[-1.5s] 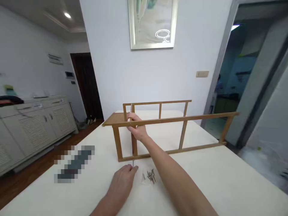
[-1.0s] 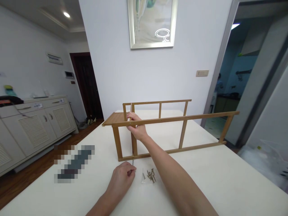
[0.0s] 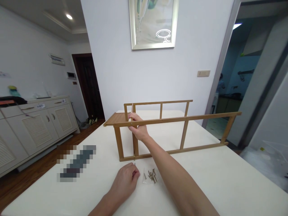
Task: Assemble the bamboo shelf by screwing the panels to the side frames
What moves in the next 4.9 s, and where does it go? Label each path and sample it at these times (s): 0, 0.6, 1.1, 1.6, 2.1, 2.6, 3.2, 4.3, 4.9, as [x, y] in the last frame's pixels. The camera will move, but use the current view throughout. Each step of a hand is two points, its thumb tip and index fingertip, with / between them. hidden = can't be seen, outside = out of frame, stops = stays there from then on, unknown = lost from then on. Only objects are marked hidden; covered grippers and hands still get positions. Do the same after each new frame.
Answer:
left hand: [136, 171]/[138, 177] [131, 164]/[129, 163] [134, 171]/[138, 173] [131, 170]/[136, 171] [130, 170]/[131, 171] [130, 170]/[130, 171] [131, 169]/[130, 172] [132, 169]/[136, 168] [132, 169]/[137, 172]

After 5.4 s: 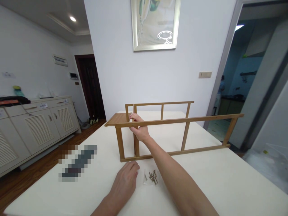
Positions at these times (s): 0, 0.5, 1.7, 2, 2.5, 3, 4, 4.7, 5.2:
left hand: [134, 171]/[139, 170] [137, 170]/[139, 175] [135, 165]/[134, 166] [135, 168]/[135, 171] [133, 169]/[139, 168] stops

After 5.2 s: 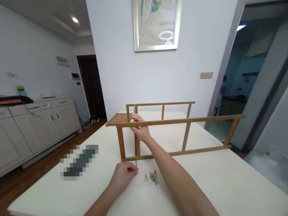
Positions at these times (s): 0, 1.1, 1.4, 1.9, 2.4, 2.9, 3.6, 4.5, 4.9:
left hand: [136, 170]/[138, 170] [133, 169]/[137, 172] [134, 169]/[138, 172] [133, 169]/[138, 170] [129, 172]/[138, 175] [132, 170]/[138, 171] [132, 171]/[140, 168] [136, 169]/[138, 173] [139, 171]/[141, 176]

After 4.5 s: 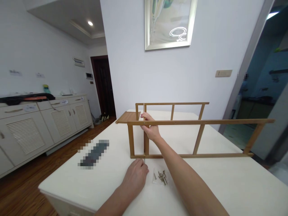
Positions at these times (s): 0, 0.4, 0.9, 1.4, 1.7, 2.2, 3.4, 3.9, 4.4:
silver hex key: [144, 161] [145, 162] [147, 162] [144, 170] [150, 168] [145, 165] [145, 163] stops
left hand: [145, 167]/[146, 172] [148, 170]/[149, 175] [147, 168]/[149, 173] [143, 160]/[144, 157] [148, 164]/[145, 164] [147, 171]/[142, 171] [142, 170]/[143, 169] [142, 170]/[142, 169] [142, 168]/[140, 168]

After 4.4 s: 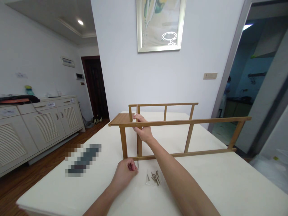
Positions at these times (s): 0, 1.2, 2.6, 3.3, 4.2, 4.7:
left hand: [135, 170]/[133, 170] [135, 171]/[137, 171] [134, 169]/[138, 173] [135, 170]/[141, 174] [139, 170]/[141, 177] [139, 168]/[141, 171]

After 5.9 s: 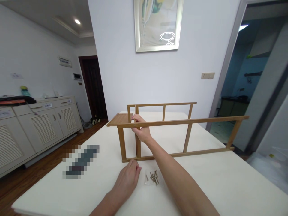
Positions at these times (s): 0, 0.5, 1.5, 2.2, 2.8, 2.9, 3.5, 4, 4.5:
silver hex key: hidden [137, 172] [138, 166] [135, 170] [139, 167] [138, 165] stops
left hand: [138, 167]/[139, 171] [139, 172]/[141, 171] [134, 166]/[136, 165] [135, 161]/[135, 164] [135, 164]/[137, 162] [135, 164]/[137, 161] [138, 172]/[141, 172] stops

